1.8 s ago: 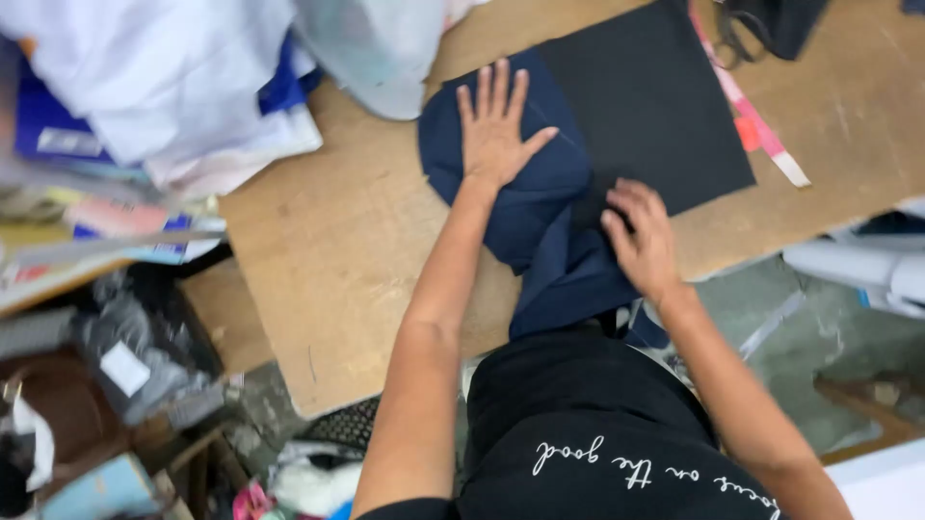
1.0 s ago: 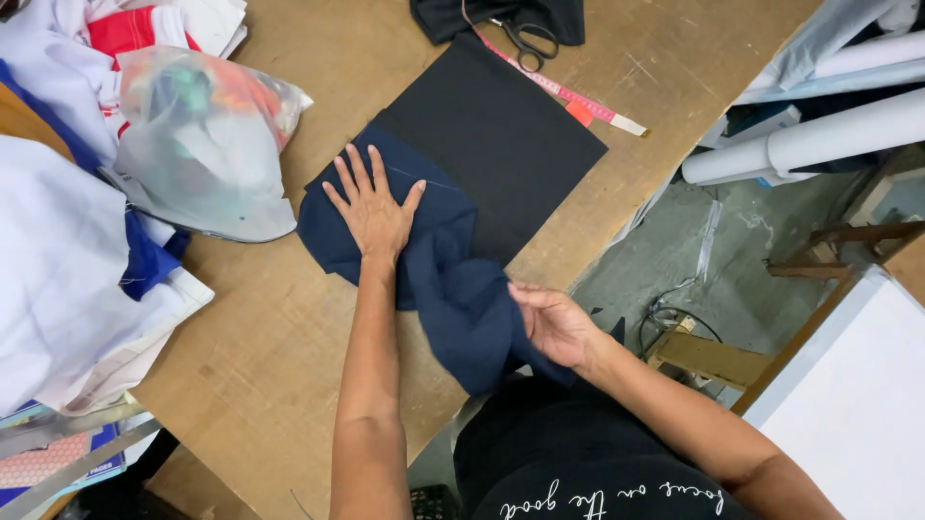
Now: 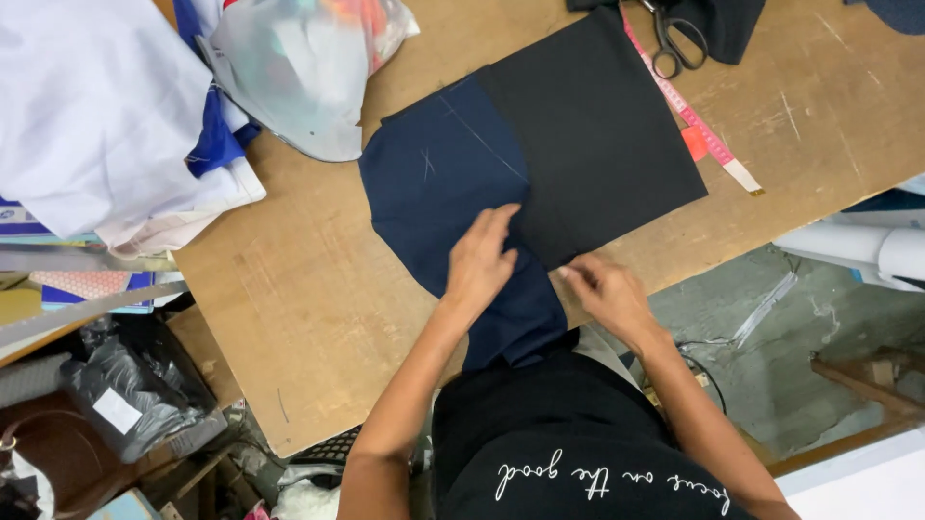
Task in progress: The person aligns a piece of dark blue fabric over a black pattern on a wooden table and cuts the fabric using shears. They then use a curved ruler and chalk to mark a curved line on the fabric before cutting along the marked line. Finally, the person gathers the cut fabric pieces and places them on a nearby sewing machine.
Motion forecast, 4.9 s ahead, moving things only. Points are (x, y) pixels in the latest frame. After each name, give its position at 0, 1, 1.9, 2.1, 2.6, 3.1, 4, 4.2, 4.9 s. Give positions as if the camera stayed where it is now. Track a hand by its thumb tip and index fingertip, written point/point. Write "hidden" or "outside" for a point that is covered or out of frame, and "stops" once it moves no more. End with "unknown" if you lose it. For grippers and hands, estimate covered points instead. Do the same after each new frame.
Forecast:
dark blue fabric piece: (455, 209) (353, 312) stops
black rectangular fabric: (585, 137) (537, 157) (532, 159) (534, 156) (537, 159) (537, 159) (540, 159) (539, 157) (548, 159)
left hand: (514, 257)/(520, 206) (395, 175)/(387, 173) (401, 152)/(404, 167) (422, 176)/(416, 190) (439, 214)/(438, 232) (416, 187)/(425, 199) (426, 187)/(424, 193) (427, 186)/(424, 195) (462, 145)/(430, 103)
right hand: (563, 271)/(568, 269) (556, 254)/(567, 249) (545, 238)/(581, 257) (547, 254)/(567, 268) (544, 257)/(551, 272) (560, 221)/(562, 232) (565, 221)/(566, 232) (564, 220)/(565, 230) (462, 241)/(469, 192)

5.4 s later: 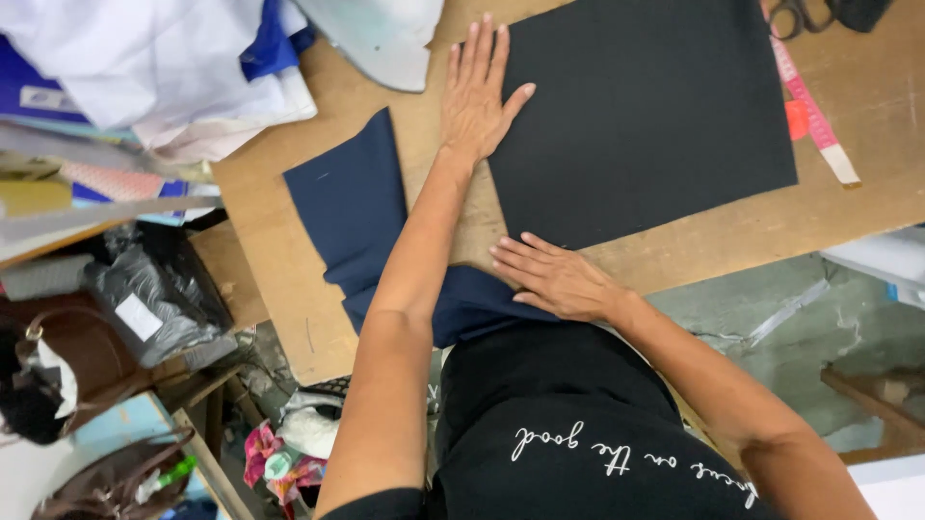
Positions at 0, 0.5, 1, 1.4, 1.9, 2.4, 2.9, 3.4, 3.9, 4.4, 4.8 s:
dark blue fabric piece: (370, 257) (386, 262) (414, 230) (494, 219) (441, 217) (545, 192) (535, 183) (526, 173) (527, 177) (528, 170) (528, 168)
left hand: (530, 83)/(504, 27) (292, 201)/(270, 193) (311, 175)/(306, 180) (411, 135)/(389, 113) (329, 163)/(288, 117) (531, 125)/(520, 80) (450, 122)/(446, 120) (435, 117)/(421, 107) (434, 119)/(415, 107) (435, 115)/(414, 104) (435, 110)/(414, 101)
right hand: (512, 299)/(491, 260) (443, 296)/(430, 247) (503, 278)/(504, 266) (579, 289)/(603, 284) (491, 257)/(493, 211) (580, 246)/(596, 228) (600, 222)/(605, 214) (603, 217)/(606, 217) stops

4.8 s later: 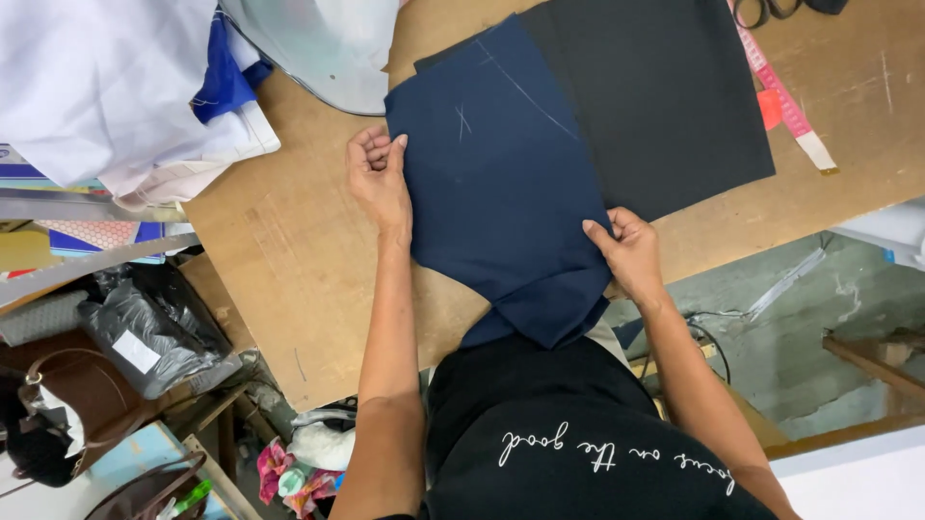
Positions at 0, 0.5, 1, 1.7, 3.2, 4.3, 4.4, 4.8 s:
dark blue fabric piece: (502, 185) (500, 195) (498, 200) (482, 197) (486, 196) (501, 221) (506, 220) (511, 224)
left hand: (402, 136)/(379, 131) (404, 139)/(381, 133) (404, 133)/(386, 128) (402, 133)/(381, 126) (370, 29)/(371, 25) (431, 86)/(420, 79) stops
right hand: (590, 223)/(593, 227) (591, 222)/(595, 226) (589, 221)/(594, 227) (589, 222)/(592, 227) (583, 224)/(596, 243) (599, 247)/(613, 244) (601, 252)/(619, 249) (601, 252)/(614, 256)

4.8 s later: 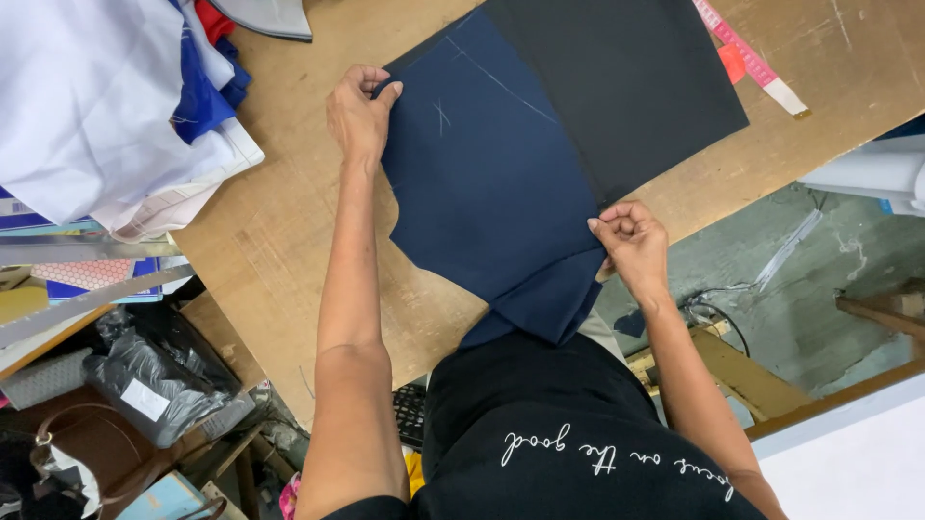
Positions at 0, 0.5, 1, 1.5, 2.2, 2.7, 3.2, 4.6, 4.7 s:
dark blue fabric piece: (491, 185) (485, 184) (405, 233) (386, 244) (386, 244) (386, 244) (386, 244) (476, 184) (478, 180)
black rectangular fabric: (619, 79) (619, 79) (619, 79) (567, 102) (568, 99) (567, 101) (564, 100) (598, 81) (598, 81)
left hand: (397, 85)/(387, 79) (396, 85)/(386, 79) (310, 190)/(296, 179) (379, 102)/(368, 82) (420, 72)/(398, 58) (416, 78)/(400, 59) (416, 74)/(385, 42) (408, 84)/(390, 72) (420, 88)/(390, 72)
right hand: (591, 219)/(605, 222) (590, 218)/(596, 218) (490, 277)/(488, 263) (581, 190)/(615, 166) (574, 191)/(592, 189) (576, 188)/(592, 201) (576, 191)/(593, 188) (570, 220)/(581, 186) (573, 222)/(584, 188)

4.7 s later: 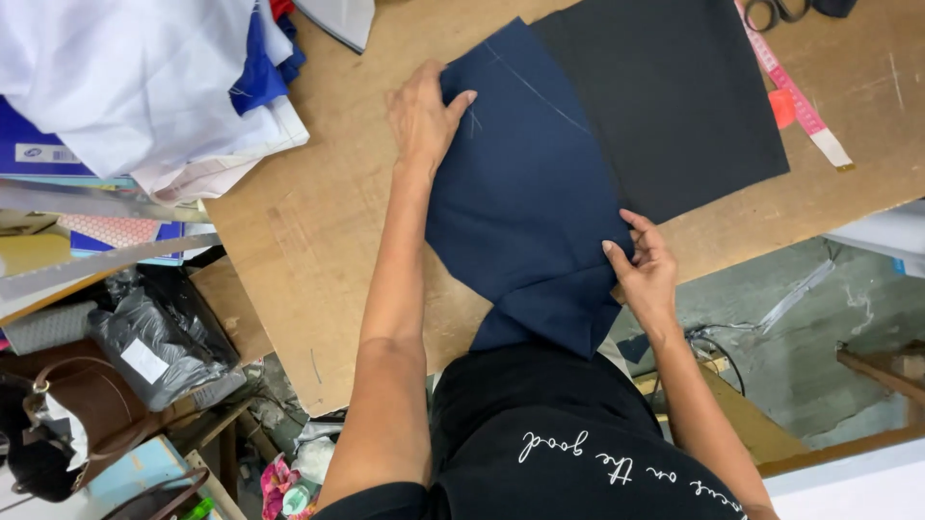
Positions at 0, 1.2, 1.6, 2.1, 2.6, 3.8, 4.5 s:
left hand: (471, 92)/(444, 72) (427, 116)/(407, 110) (428, 117)/(408, 112) (423, 115)/(403, 107) (470, 114)/(469, 84) (561, 119)/(527, 64) (563, 120)/(531, 64)
right hand: (606, 244)/(621, 212) (611, 264)/(602, 249) (616, 264)/(612, 253) (618, 261)/(613, 248) (616, 260)/(612, 247) (701, 182)/(695, 180) unknown

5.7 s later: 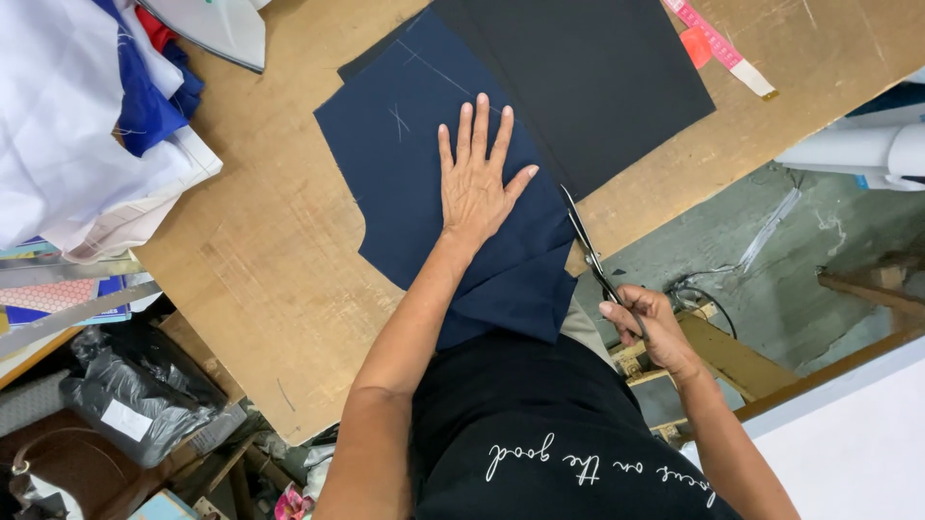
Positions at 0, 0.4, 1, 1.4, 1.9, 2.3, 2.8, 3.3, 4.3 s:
black-handled shears: (594, 261) (594, 252) (591, 251) (587, 240) (580, 232) (573, 208) (574, 204) (566, 191) (557, 169)
right hand: (602, 307)/(633, 324) (599, 300)/(618, 317) (593, 298)/(620, 318) (592, 281)/(620, 307) (578, 275)/(612, 296) (572, 246)/(603, 271) (573, 238)/(604, 266) (560, 235)/(592, 254) (557, 206)/(587, 234)

